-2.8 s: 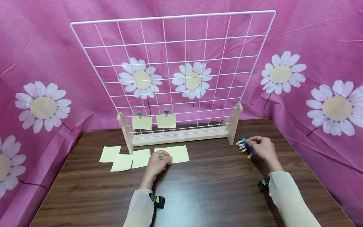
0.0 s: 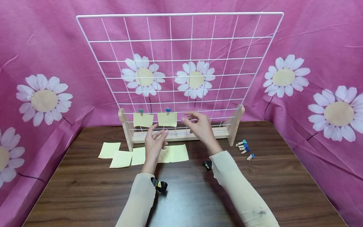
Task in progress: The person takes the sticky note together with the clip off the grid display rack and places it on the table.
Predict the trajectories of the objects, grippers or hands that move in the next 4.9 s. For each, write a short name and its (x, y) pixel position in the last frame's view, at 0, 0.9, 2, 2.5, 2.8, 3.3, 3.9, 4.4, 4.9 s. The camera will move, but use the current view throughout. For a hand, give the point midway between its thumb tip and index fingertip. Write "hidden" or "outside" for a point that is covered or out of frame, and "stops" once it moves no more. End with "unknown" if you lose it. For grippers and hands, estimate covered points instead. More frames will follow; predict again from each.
yellow sticky note: (167, 120) (167, 120) (166, 121) (166, 121) (167, 121) (169, 121) (172, 122) (174, 125) (177, 127)
wooden clip with blue top: (168, 112) (168, 112) (167, 113) (170, 113) (172, 113) (175, 113) (187, 112) (197, 114) (204, 118)
left hand: (165, 127) (165, 126) (165, 126) (163, 127) (163, 127) (164, 129) (168, 131) (169, 134) (172, 135)
right hand: (186, 117) (171, 109) (168, 110) (168, 110) (169, 108) (177, 109) (190, 109) (201, 112) (210, 115)

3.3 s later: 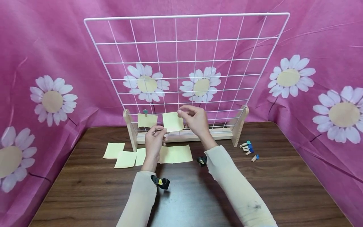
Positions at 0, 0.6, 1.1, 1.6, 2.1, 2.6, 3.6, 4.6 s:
yellow sticky note: (173, 122) (176, 123) (178, 125) (181, 128) (181, 130) (182, 134) (183, 136) (186, 141)
wooden clip with blue top: (179, 113) (191, 113) (202, 115) (209, 119) (217, 122) (226, 126) (238, 132) (247, 138)
left hand: (168, 129) (172, 132) (174, 134) (176, 135) (177, 139) (177, 141) (179, 144) (182, 149)
right hand: (181, 110) (195, 109) (206, 112) (214, 116) (225, 119) (233, 124) (247, 130) (257, 136)

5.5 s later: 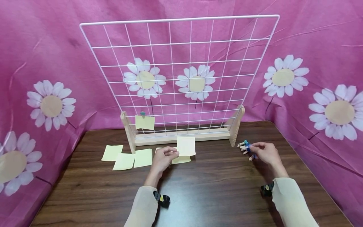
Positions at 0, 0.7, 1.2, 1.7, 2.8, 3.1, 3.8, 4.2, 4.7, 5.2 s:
yellow sticky note: (186, 146) (189, 148) stops
left hand: (181, 154) (186, 156) (187, 157) (187, 158) (180, 154) (177, 151) (166, 145) (156, 141) (145, 137) (145, 132)
right hand: (256, 148) (254, 150) (254, 151) (254, 151) (245, 147) (241, 146) (228, 142) (217, 137) (202, 133) (183, 126)

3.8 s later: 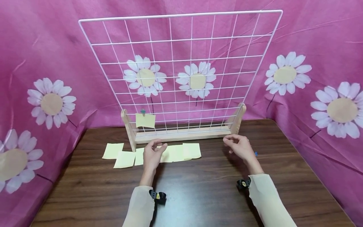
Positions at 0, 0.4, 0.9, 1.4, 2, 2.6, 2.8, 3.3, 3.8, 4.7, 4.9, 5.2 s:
left hand: (167, 143) (157, 139) (146, 135) (145, 130) (146, 129) (144, 127) (143, 126) (143, 126) (143, 125) (141, 125) stops
right hand: (229, 140) (218, 135) (202, 131) (184, 125) (172, 117) (159, 114) (154, 112) (150, 111) (144, 111) stops

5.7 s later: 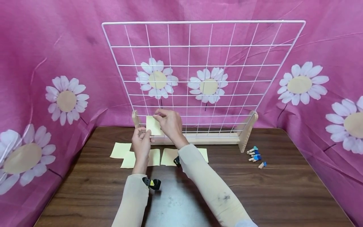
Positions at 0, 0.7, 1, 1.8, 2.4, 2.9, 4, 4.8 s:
yellow sticky note: (154, 125) (157, 128) (156, 127) (161, 130) (166, 132) (175, 137) (183, 141) (190, 148)
wooden clip with green top: (161, 117) (168, 118) (174, 121) (200, 131) (213, 131) (222, 134) (242, 139) (247, 142)
left hand: (151, 130) (151, 133) (151, 134) (156, 136) (161, 137) (170, 143) (177, 148) (185, 154)
right hand: (155, 115) (170, 118) (176, 119) (205, 128) (220, 129) (228, 132) (249, 139) (257, 142)

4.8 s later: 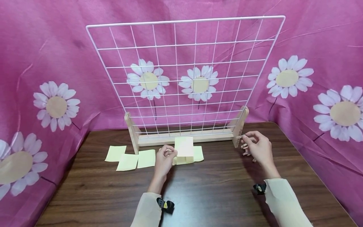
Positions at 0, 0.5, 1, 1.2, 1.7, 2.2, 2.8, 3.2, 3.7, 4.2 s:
yellow sticky note: (184, 146) (187, 148) (191, 149) (190, 149) (194, 148) (196, 147) (197, 147) (198, 148) (202, 150) (203, 154)
wooden clip with green top: (239, 137) (243, 139) (246, 140) (247, 140) (248, 142) (249, 143) (250, 145) stops
left hand: (179, 153) (183, 154) (187, 155) (188, 155) (191, 155) (193, 155) (194, 155) (196, 155) (199, 156) (199, 156)
right hand: (249, 137) (252, 139) (255, 139) (256, 140) (258, 141) (259, 142) (262, 142) (263, 143) (259, 145) (260, 146)

